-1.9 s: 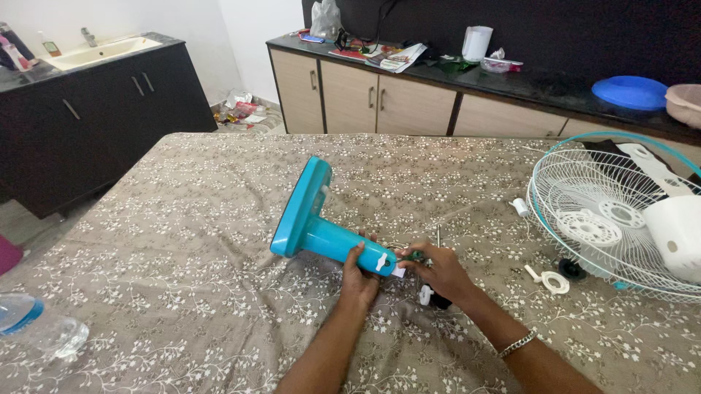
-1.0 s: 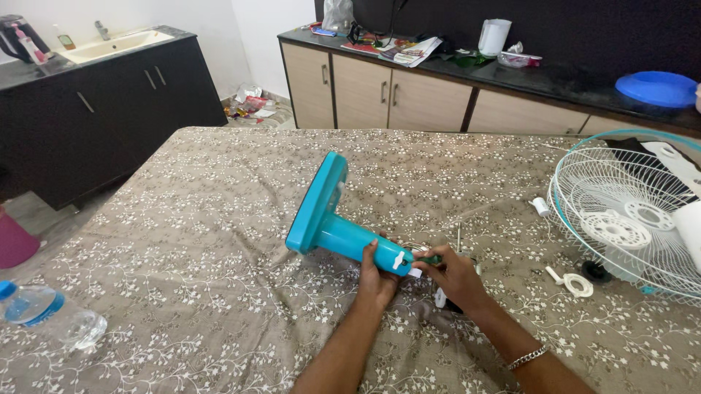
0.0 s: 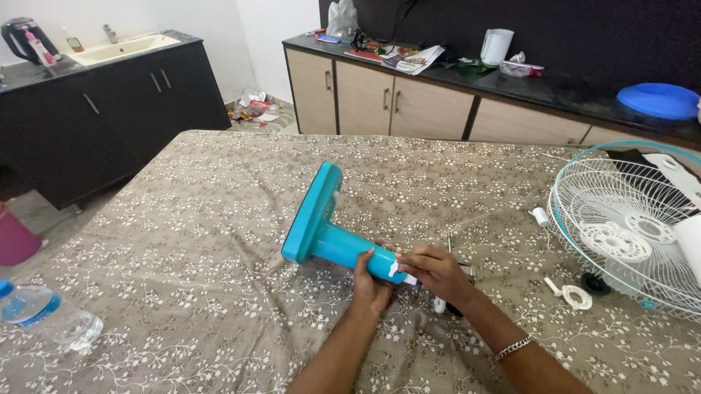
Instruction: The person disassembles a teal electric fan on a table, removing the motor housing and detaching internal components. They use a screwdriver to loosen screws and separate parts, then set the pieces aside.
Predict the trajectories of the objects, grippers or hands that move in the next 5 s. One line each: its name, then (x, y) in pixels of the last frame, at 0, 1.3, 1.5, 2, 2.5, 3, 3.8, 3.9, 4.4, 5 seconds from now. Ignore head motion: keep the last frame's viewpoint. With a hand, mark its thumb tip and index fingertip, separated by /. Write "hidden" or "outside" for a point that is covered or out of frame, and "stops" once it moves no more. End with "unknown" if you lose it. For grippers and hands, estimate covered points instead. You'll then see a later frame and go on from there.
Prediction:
left hand: (369, 251)/(379, 243) (372, 252)/(381, 243) (370, 252)/(380, 244) (368, 252)/(378, 242) (370, 250)/(379, 241) (369, 252)/(379, 242) (371, 255)/(380, 245) (371, 253)/(379, 243) (371, 252)/(380, 242) (387, 251)/(398, 256)
right hand: (403, 271)/(399, 258) (395, 271)/(397, 277) (400, 273)/(389, 267) (406, 272)/(404, 263) (415, 265)/(408, 265) (419, 253)/(422, 273) (398, 270)/(392, 252) (402, 273)/(402, 262) (411, 277)/(406, 266) (413, 262)/(410, 255)

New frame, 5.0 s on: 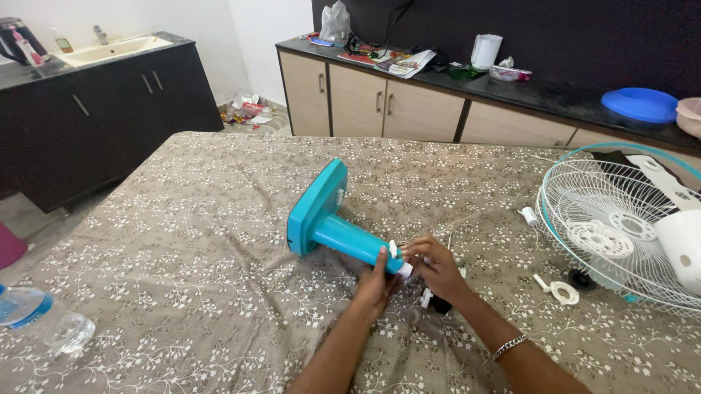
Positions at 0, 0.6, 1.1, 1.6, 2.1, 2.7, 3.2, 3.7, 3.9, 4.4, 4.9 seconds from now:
left hand: (382, 250)/(392, 256) (382, 253)/(386, 252) (377, 249)/(389, 254) (383, 263)/(390, 260) (377, 250)/(391, 256) (384, 251)/(392, 253) (384, 253)/(391, 256) (388, 261)/(393, 259) stops
right hand: (407, 261)/(404, 254) (412, 263)/(405, 251) (410, 252)/(400, 242) (416, 261)/(412, 246) (413, 259)/(408, 248) (408, 261)/(411, 251) (412, 257)/(408, 249) (415, 260)/(413, 249) stops

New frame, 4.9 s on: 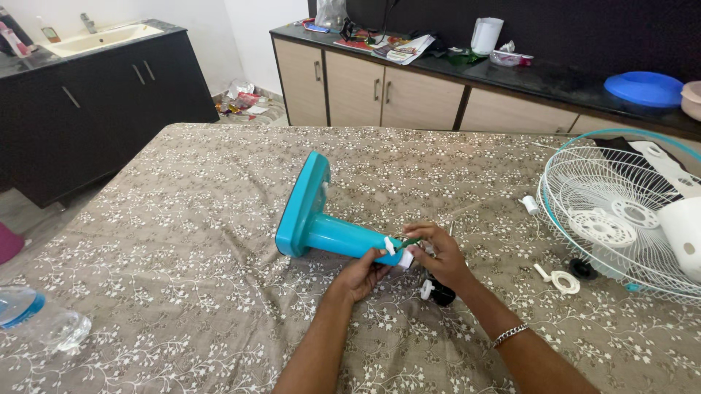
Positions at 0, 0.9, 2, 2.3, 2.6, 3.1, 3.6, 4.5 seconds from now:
green-handled screwdriver: (410, 241) (415, 232) (431, 227) (410, 240) (405, 245) (412, 232) (449, 249) (445, 268)
left hand: (383, 252)/(389, 250) (379, 243)/(390, 249) (378, 241)/(383, 261) (381, 244)/(384, 258) (379, 245)/(383, 260) (385, 259)/(386, 279) (416, 257)/(416, 238) (411, 252)/(409, 241)
right hand: (412, 250)/(412, 239) (418, 234)/(417, 220) (421, 226)/(417, 226) (396, 243)/(398, 235) (397, 253)/(396, 235) (401, 233)/(403, 227) (438, 244)/(434, 235) (428, 263)/(427, 254)

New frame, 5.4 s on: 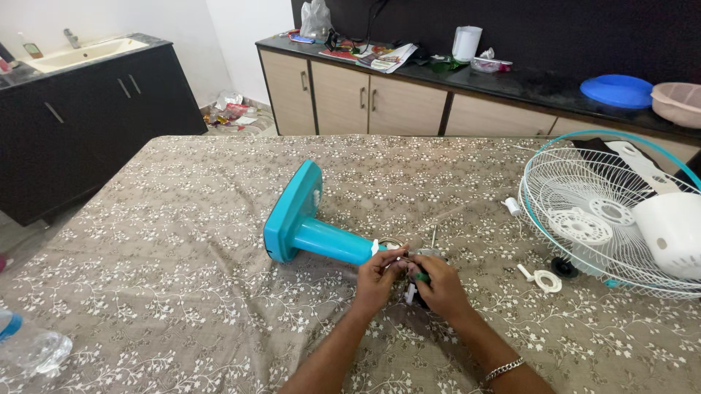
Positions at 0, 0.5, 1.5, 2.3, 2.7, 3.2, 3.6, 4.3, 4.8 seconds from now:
left hand: (401, 264)/(403, 251) (400, 267)/(401, 258) (399, 267)/(391, 241) (403, 269)/(401, 243) (403, 269)/(402, 243) (405, 268)/(408, 266) (402, 265)/(407, 259) stops
right hand: (413, 271)/(413, 256) (412, 272)/(412, 261) (414, 270)/(412, 262) (413, 274)/(415, 271) (416, 273)/(414, 271) (416, 272)/(418, 274) (419, 266)/(422, 253) stops

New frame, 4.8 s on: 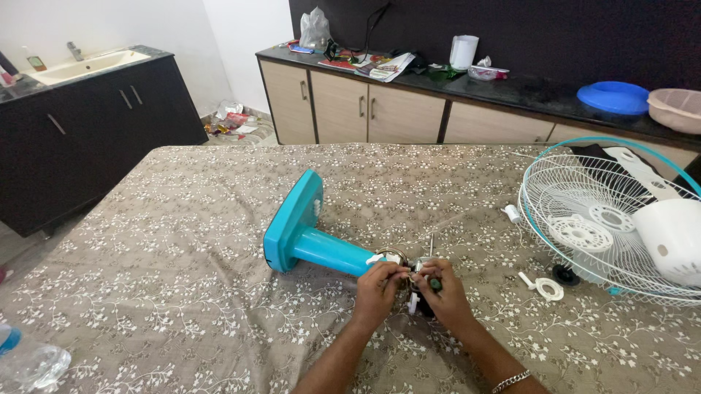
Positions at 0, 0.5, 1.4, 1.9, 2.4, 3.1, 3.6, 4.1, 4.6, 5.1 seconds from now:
green-handled screwdriver: (434, 283) (433, 284) (438, 277) (434, 275) (437, 275) (430, 276) (435, 279) (447, 292) (524, 259) (532, 263)
left hand: (402, 274)/(404, 269) (403, 277)/(405, 269) (401, 273)/(400, 267) (401, 274)/(400, 266) (401, 274)/(399, 267) (401, 274)/(400, 267) (401, 283)/(401, 273) (420, 283)/(413, 287) (423, 270)/(417, 271) (409, 259)/(404, 260)
right hand: (415, 280)/(424, 265) (419, 279)/(422, 274) (412, 279)/(426, 262) (414, 276)/(426, 263) (416, 273)/(425, 262) (412, 273)/(416, 265) (415, 279)/(416, 272) (430, 293)/(431, 283) (507, 262)/(510, 259) (523, 270)/(528, 266)

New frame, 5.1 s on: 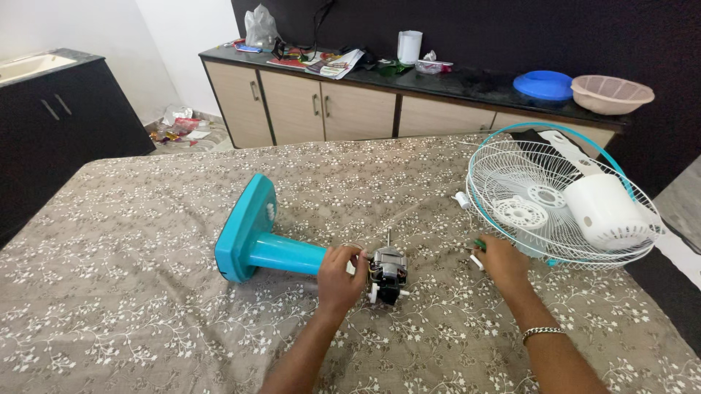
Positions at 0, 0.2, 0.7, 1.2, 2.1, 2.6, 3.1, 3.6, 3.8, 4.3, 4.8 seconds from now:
teal fan stand: (266, 248) (266, 248) (266, 248) (263, 249) (254, 261) (255, 259) stops
green-handled screwdriver: (480, 244) (473, 243) (412, 250) (365, 253) (335, 265) (338, 266) (340, 266) (341, 265) (341, 265) (337, 266) hidden
left hand: (363, 254)/(358, 256) (308, 254)/(300, 249) (279, 266)/(273, 274) (305, 250)/(325, 253) (314, 265)/(315, 247) (314, 266)/(314, 246) (314, 266)/(313, 246) (313, 261)/(313, 244) (313, 262)/(313, 247) (313, 258)/(314, 246) (317, 257)/(321, 244)
right hand: (472, 252)/(477, 247) (467, 250)/(472, 238) (395, 256)/(400, 250) (346, 261)/(359, 239) (331, 269)/(327, 242) (332, 275)/(320, 263) (327, 279)/(339, 245) (338, 277)/(330, 266) (330, 274)/(344, 251) (335, 273)/(324, 247) (337, 264)/(326, 262)

